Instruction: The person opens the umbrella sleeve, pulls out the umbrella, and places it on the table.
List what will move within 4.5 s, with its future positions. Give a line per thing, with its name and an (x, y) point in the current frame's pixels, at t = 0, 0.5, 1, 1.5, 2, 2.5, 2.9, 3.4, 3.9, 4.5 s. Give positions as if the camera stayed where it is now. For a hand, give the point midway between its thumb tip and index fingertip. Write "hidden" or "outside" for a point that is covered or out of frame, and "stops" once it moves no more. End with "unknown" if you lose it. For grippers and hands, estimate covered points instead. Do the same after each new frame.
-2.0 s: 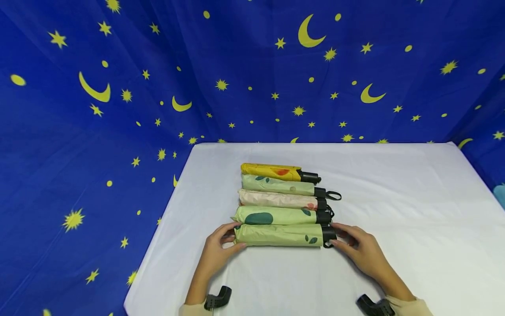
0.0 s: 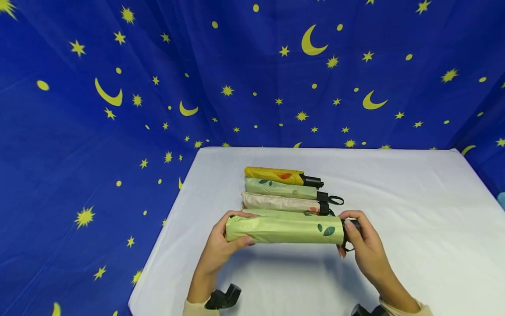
green sleeve with small leaves: (284, 229) (284, 236) (282, 236) (277, 236) (274, 239) stops
black and green folding umbrella: (350, 230) (344, 237) (346, 236) (342, 239) (344, 245) (346, 245) (348, 246) (349, 246) (351, 245) (353, 244)
left hand: (248, 227) (249, 235) (246, 233) (241, 233) (238, 235) (236, 236) (235, 237) (235, 238) (230, 234) (223, 232)
right hand: (341, 222) (342, 227) (338, 229) (334, 234) (336, 241) (342, 242) (348, 242) (350, 242) (356, 240) (363, 238)

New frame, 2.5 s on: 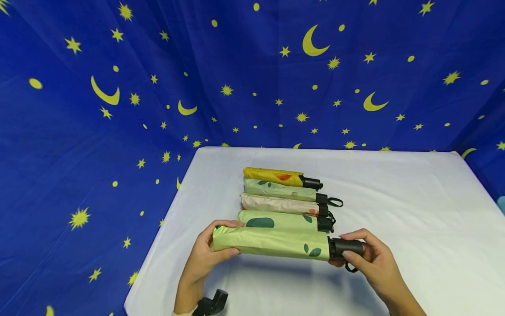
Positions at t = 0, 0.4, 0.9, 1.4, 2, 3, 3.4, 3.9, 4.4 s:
green sleeve with small leaves: (271, 242) (270, 244) (269, 244) (269, 242) (269, 242) (262, 240) (259, 240) (256, 238) (255, 237)
left hand: (234, 238) (233, 240) (233, 240) (228, 236) (221, 234) (213, 234) (210, 233) (207, 232) (204, 231)
right hand: (341, 246) (348, 246) (350, 246) (356, 244) (363, 242) (372, 240) (374, 240) (378, 238) (385, 240)

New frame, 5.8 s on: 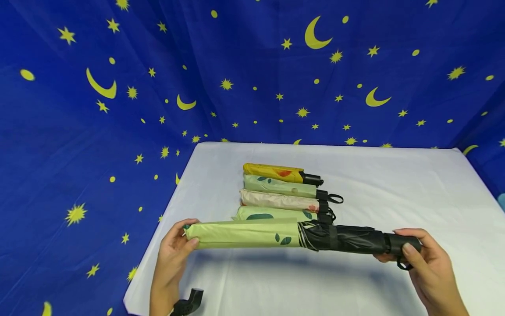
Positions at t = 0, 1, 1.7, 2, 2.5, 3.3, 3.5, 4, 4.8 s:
green sleeve with small leaves: (242, 234) (231, 240) (237, 241) (241, 242) (247, 243) stops
black and green folding umbrella: (353, 240) (357, 248) (351, 250) (350, 250) (342, 251) stops
black and yellow folding umbrella: (325, 217) (325, 217) (325, 217) (325, 217) (325, 217) (325, 217) (325, 217) (331, 215) (342, 224)
left hand: (196, 231) (191, 236) (203, 234) (209, 234) (220, 218) (246, 214) (248, 214) (246, 212) (236, 223)
right hand: (396, 237) (405, 249) (390, 251) (389, 253) (377, 240) (325, 221) (325, 221) (329, 218) (332, 225)

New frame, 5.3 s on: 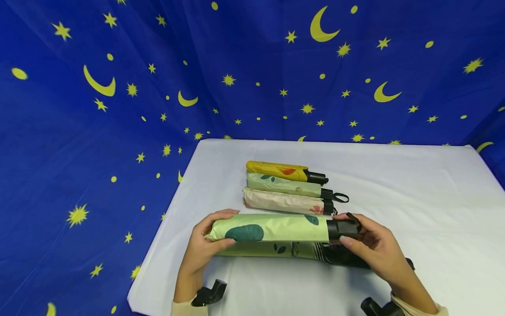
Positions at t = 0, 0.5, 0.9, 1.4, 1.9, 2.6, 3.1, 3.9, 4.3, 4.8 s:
green sleeve with teal patch: (269, 228) (268, 230) (263, 231) (271, 230) (271, 227) (265, 227) (261, 226) (260, 226) stops
black and yellow folding umbrella: (342, 229) (342, 233) (342, 234) (349, 233) (354, 233) stops
left hand: (230, 229) (229, 230) (223, 233) (222, 226) (217, 223) (214, 223) (209, 223) (206, 222) stops
right hand: (337, 227) (331, 226) (333, 230) (344, 230) (356, 229) (363, 229) (370, 229) (377, 231) (379, 231) (382, 231)

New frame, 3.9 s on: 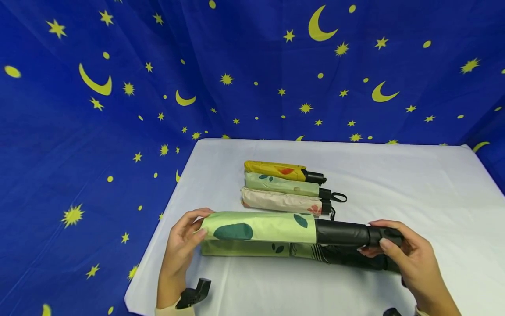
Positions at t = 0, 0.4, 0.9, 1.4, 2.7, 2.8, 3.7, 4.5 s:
green sleeve with teal patch: (258, 226) (257, 226) (256, 226) (253, 224) (245, 224) (244, 224) (241, 223) (237, 223)
left hand: (204, 222) (203, 222) (202, 222) (199, 220) (192, 221) (191, 221) (188, 221) (185, 221)
right hand: (375, 230) (377, 230) (380, 230) (383, 229) (392, 229) (393, 230) (397, 231) (403, 232)

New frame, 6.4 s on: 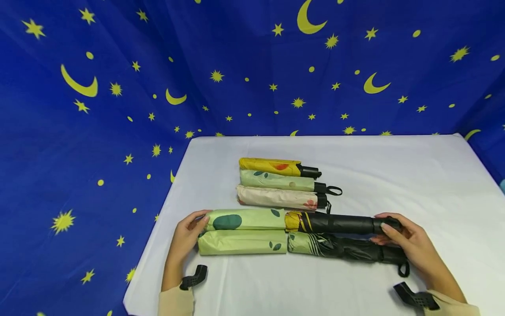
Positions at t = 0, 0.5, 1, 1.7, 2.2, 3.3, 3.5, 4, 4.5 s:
umbrella in beige floral sleeve: (282, 197) (282, 197) (282, 197) (283, 198) (283, 192) (282, 220) (281, 217) (281, 218) (276, 222)
left hand: (207, 215) (202, 208) (229, 190) (241, 191) (240, 187) (237, 218) (236, 219) (234, 219) (229, 224)
right hand: (379, 221) (373, 225) (336, 199) (322, 201) (327, 193) (339, 214) (340, 212) (339, 213) (333, 222)

